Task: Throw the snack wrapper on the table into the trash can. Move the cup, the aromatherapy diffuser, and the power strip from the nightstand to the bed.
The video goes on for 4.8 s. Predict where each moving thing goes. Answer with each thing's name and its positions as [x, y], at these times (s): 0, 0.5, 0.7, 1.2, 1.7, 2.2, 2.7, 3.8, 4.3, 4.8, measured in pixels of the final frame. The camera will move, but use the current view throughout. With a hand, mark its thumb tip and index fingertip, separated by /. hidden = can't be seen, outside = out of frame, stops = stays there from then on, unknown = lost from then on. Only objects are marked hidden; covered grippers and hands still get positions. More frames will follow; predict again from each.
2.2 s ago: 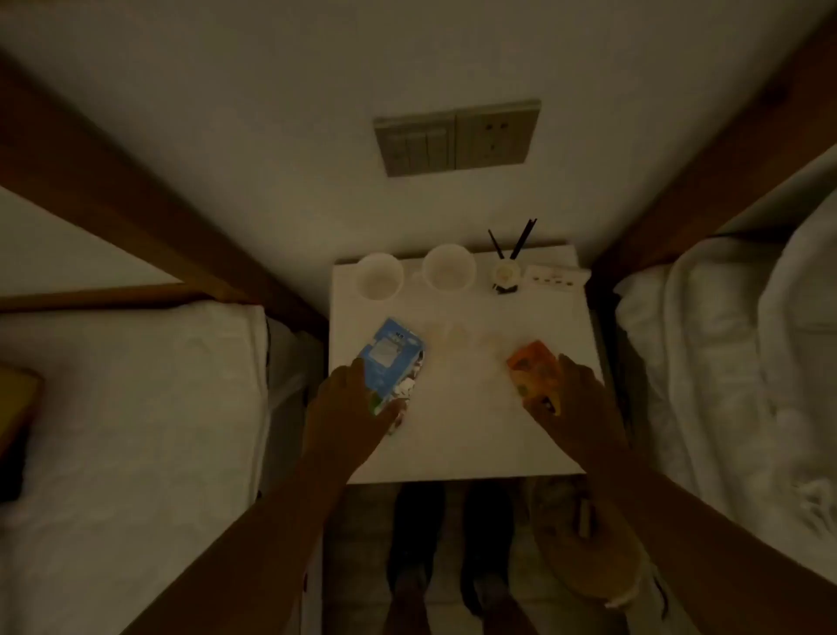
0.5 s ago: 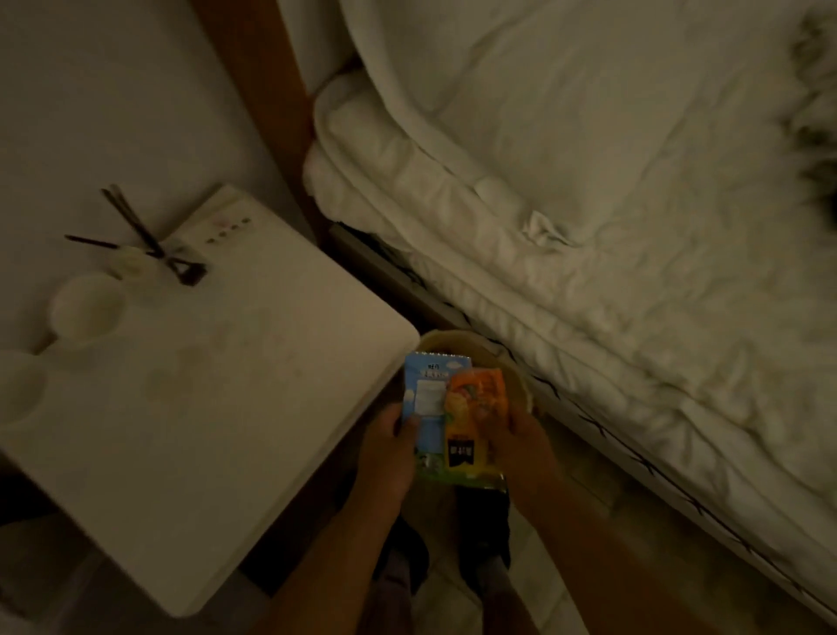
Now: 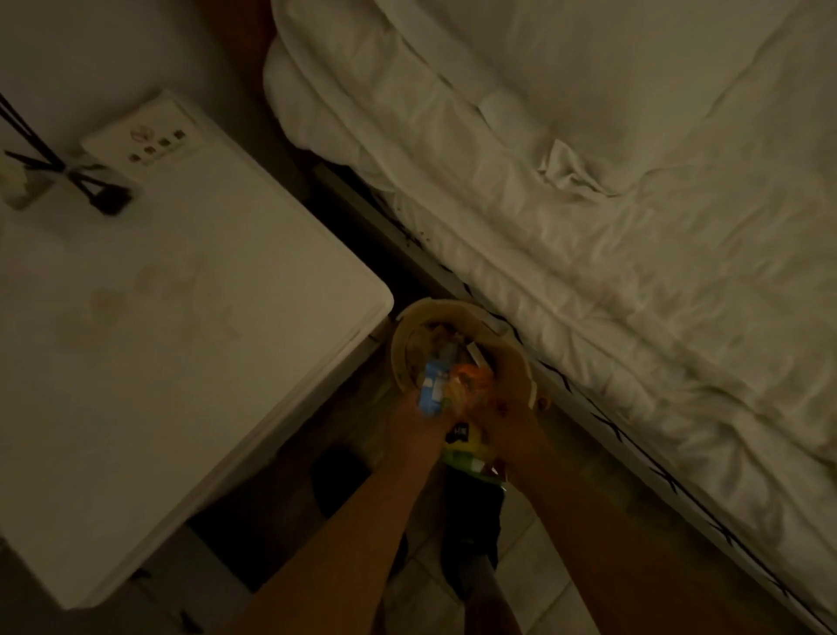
blue snack wrapper: [423, 383] [448, 373] hidden hidden hidden hidden hidden hidden hidden hidden
orange snack wrapper: [456, 377] [465, 356] [443, 341] hidden hidden hidden hidden hidden hidden hidden

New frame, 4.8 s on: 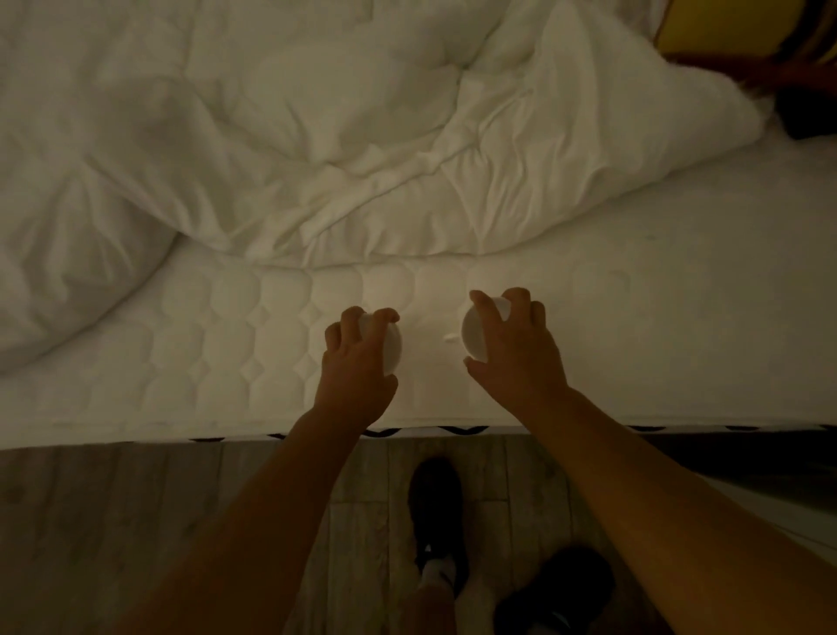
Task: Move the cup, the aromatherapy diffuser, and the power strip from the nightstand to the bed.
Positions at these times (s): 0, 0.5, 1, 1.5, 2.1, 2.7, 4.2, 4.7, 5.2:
reed diffuser with white rose: outside outside outside outside outside outside [573, 348] [568, 329] [570, 336]
small white sign (power strip): outside outside outside outside outside outside [672, 325] [675, 337] [675, 338]
left hand: [388, 378]/[394, 315] [435, 376]/[410, 306] [798, 481]/[812, 412] outside outside outside [585, 365]/[560, 326] [576, 347]/[565, 305] [572, 403]/[529, 354]
right hand: [465, 358]/[479, 289] [486, 379]/[542, 306] outside outside outside outside [672, 329]/[676, 320] [667, 339]/[670, 324] [687, 387]/[704, 360]

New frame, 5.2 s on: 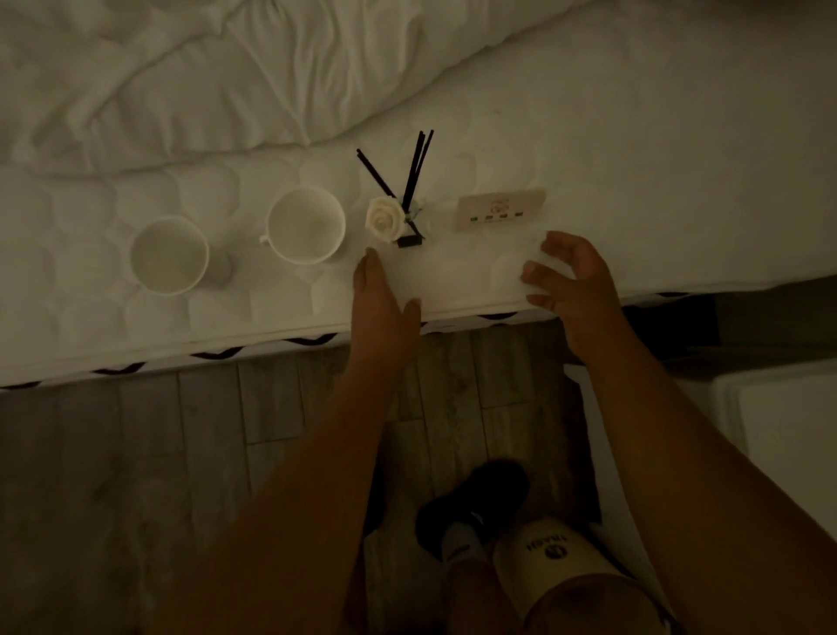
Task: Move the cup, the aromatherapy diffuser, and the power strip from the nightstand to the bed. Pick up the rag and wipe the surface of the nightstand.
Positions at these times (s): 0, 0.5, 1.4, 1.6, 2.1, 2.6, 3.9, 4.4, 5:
left hand: [416, 298]/[369, 252] [272, 416]/[276, 359] unknown
right hand: [524, 266]/[543, 237] [384, 358]/[378, 338] unknown

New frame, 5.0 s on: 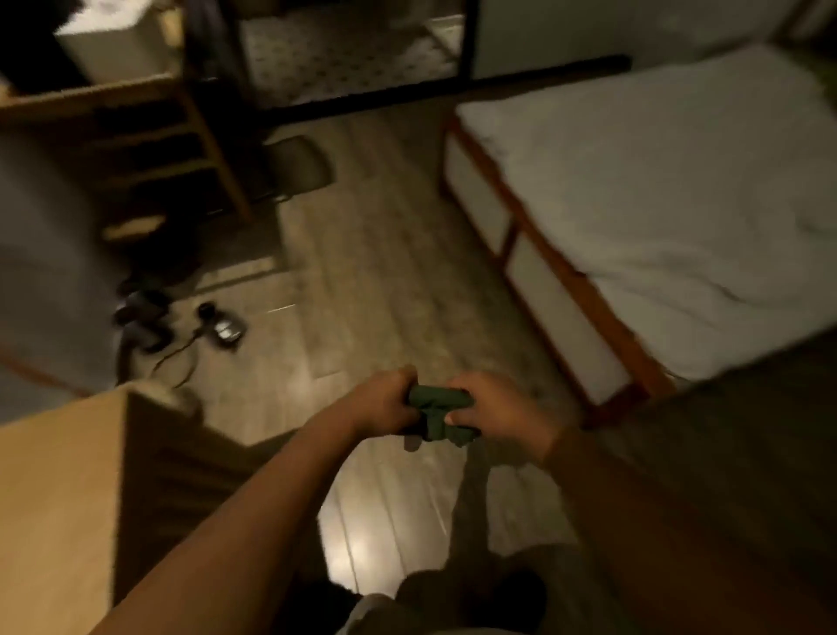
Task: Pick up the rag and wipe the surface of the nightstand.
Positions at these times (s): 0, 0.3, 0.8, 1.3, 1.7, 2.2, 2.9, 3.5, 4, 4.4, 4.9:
green rag: [438, 412] [725, 415] outside outside outside outside outside outside outside outside outside
left hand: [424, 419]/[412, 402] [751, 415]/[737, 411] outside outside outside outside outside outside outside outside outside
right hand: [449, 424]/[455, 416] [774, 426]/[773, 426] outside outside outside outside outside outside outside outside outside

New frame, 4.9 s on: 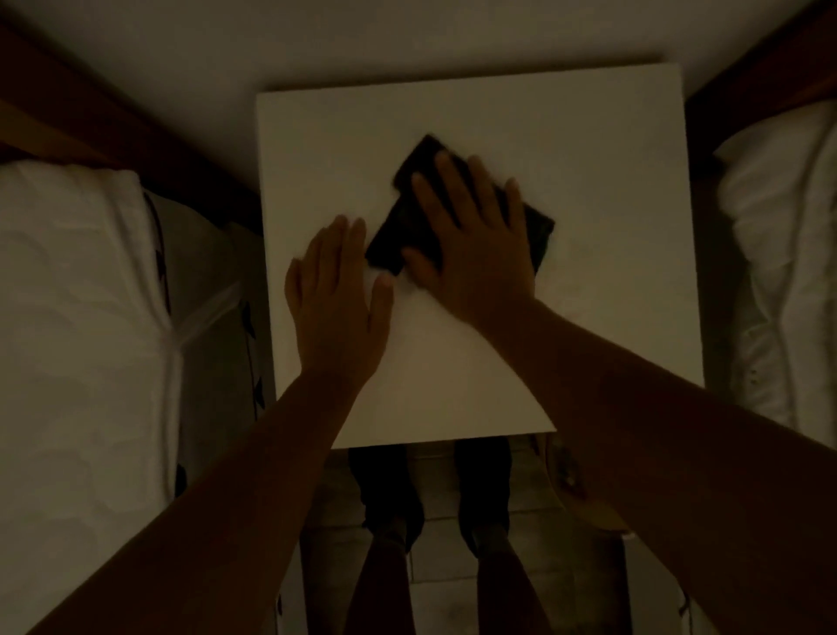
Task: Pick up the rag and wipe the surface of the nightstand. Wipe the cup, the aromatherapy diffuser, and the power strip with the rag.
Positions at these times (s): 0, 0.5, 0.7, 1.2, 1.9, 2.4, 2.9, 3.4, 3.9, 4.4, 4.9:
green rag: [451, 213] [635, 233] [590, 320] [478, 184] [603, 318] [426, 390] [397, 414] outside outside outside outside
left hand: [380, 271]/[354, 223] [385, 276]/[351, 224] [388, 275]/[352, 223] [386, 272]/[352, 224] [382, 278]/[358, 232] [391, 334]/[390, 284] [373, 407]/[374, 379] outside/[254, 608] outside outside outside
right hand: [410, 245]/[426, 180] [609, 258]/[646, 198] [544, 341]/[570, 278] [435, 211]/[455, 148] [566, 329]/[602, 278] [387, 434]/[361, 398] [404, 413]/[391, 359] outside/[266, 634] outside outside outside

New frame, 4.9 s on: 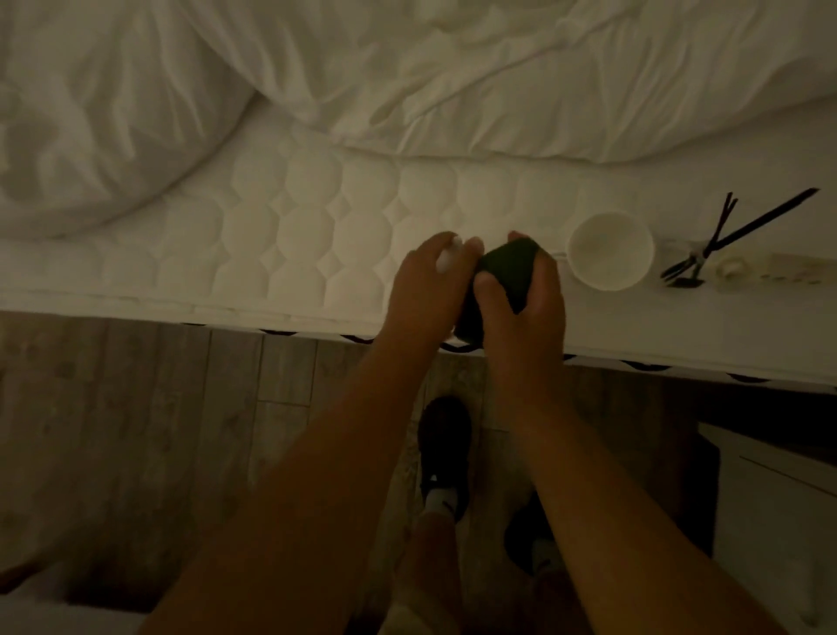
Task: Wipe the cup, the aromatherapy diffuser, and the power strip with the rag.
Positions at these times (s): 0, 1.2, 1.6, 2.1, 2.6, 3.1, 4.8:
white cup: [451, 266] [451, 256] [453, 287] [471, 281] [462, 234] [489, 259] [489, 259]
white cup: [609, 251] [609, 251] [609, 251] [609, 251] [609, 251] [609, 251] [603, 323]
green rag: [501, 283] [503, 281] [491, 279] [523, 279] [523, 340] [630, 339] hidden
left hand: [474, 240]/[472, 264] [463, 233]/[456, 235] [464, 223]/[470, 244] [434, 230]/[472, 244] [495, 239]/[458, 194] [558, 258]/[533, 194] [640, 267]/[643, 279]
right hand: [484, 273]/[511, 238] [484, 263]/[478, 275] [477, 210]/[477, 255] [526, 214]/[482, 227] [546, 278]/[519, 284] [645, 282]/[641, 320] unknown

